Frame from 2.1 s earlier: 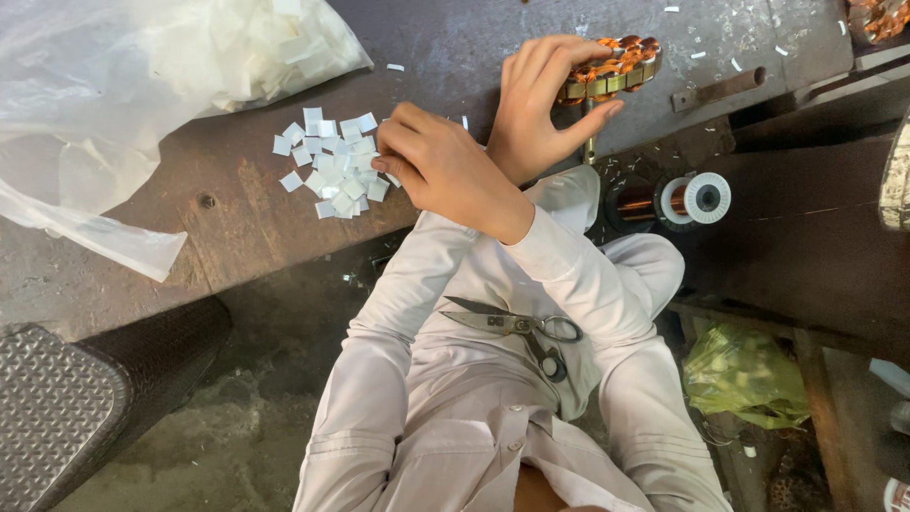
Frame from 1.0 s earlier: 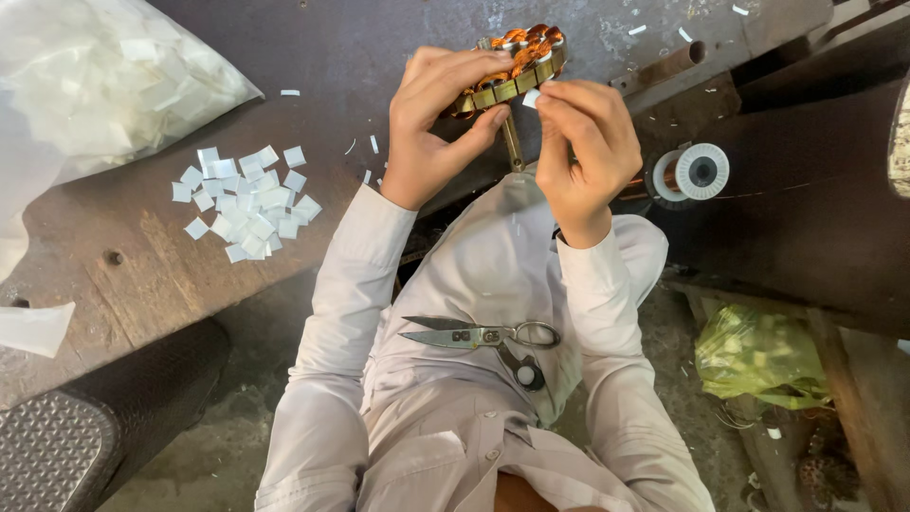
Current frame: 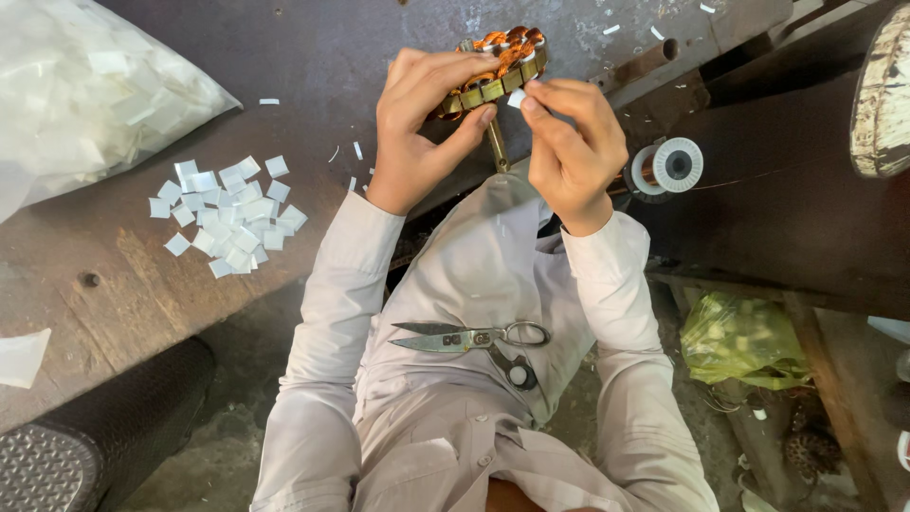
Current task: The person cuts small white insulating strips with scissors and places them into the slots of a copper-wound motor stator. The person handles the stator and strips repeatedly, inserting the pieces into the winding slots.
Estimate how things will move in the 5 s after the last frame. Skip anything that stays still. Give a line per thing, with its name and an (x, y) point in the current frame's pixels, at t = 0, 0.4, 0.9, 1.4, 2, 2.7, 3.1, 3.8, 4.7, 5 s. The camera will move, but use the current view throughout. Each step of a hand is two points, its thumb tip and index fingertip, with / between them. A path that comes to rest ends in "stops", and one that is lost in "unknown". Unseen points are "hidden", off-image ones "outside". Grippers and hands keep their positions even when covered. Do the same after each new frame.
copper-wound motor stator: (489, 71) (491, 71) (489, 74) (493, 68) (483, 58) (523, 32) (513, 37) (520, 61) stops
small white insulating strip: (276, 166) (276, 166) (276, 166) (276, 166) (276, 166) (276, 166) (267, 141) (489, 126) (524, 104) (528, 101)
left hand: (489, 114)/(486, 65) (487, 113)/(485, 65) (485, 113)/(486, 65) (488, 121)/(486, 67) (504, 96)/(481, 68) (535, 85)/(519, 17) (530, 85)/(513, 24) (502, 108)/(497, 55) (467, 74)/(488, 51) (478, 90)/(495, 50)
right hand: (535, 107)/(527, 103) (520, 116)/(515, 109) (508, 121)/(499, 110) (507, 108)/(504, 97) (484, 119)/(514, 38) (299, 158)/(289, 143) (282, 148)/(293, 134) (499, 129)/(508, 118) (536, 105)/(539, 103) (538, 108)/(557, 103)

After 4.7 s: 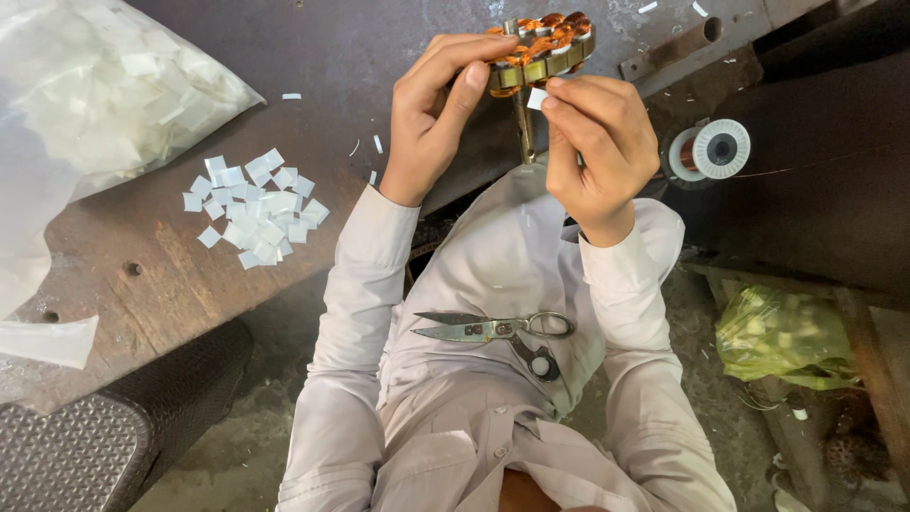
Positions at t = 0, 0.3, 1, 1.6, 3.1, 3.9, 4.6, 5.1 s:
copper-wound motor stator: (537, 53) (537, 58) (528, 59) (521, 57) (519, 62) (526, 53) (522, 61) (531, 61)
small white insulating strip: (537, 100) (542, 96) (528, 77) (517, 70) (552, 56) (497, 140) (490, 129) (503, 93)
left hand: (481, 70)/(502, 48) (492, 86)/(509, 46) (491, 105)/(508, 47) (501, 92)/(492, 68) (482, 84)/(461, 65) (473, 87)/(500, 73) (495, 99)/(507, 75) (520, 56)/(511, 52)
right hand: (550, 101)/(552, 99) (552, 103)/(571, 97) (526, 89)/(536, 94) (527, 84)/(543, 82) (564, 64)/(577, 65) (505, 140)/(524, 80) (501, 124)/(507, 110) (515, 99)/(515, 88)

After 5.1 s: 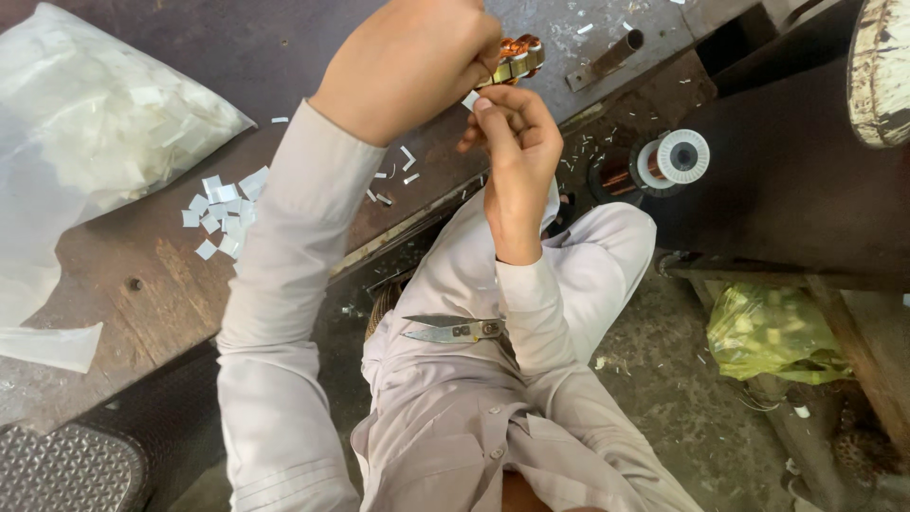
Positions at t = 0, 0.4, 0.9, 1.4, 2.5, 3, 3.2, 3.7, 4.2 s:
copper-wound motor stator: (491, 68) (483, 64) (479, 68) (485, 61) (477, 67) stops
small white insulating strip: (471, 100) (469, 91) (467, 99) (479, 97) (509, 86) (492, 98) (498, 104) (487, 95) (489, 90)
left hand: (480, 64)/(472, 62) (478, 54)/(472, 46) (465, 57)/(458, 58) (473, 82)/(477, 52) (478, 101)/(465, 65) (479, 109)/(466, 72) (479, 109)/(464, 73) (478, 104)/(465, 69) (481, 100)/(471, 64)
right hand: (483, 105)/(483, 95) (485, 93)/(483, 84) (488, 98)/(482, 97) (500, 94)/(491, 87) (519, 94)/(520, 83) (502, 104)/(503, 104) (503, 106)/(507, 106) (495, 101)/(492, 98) (498, 104)/(492, 95)

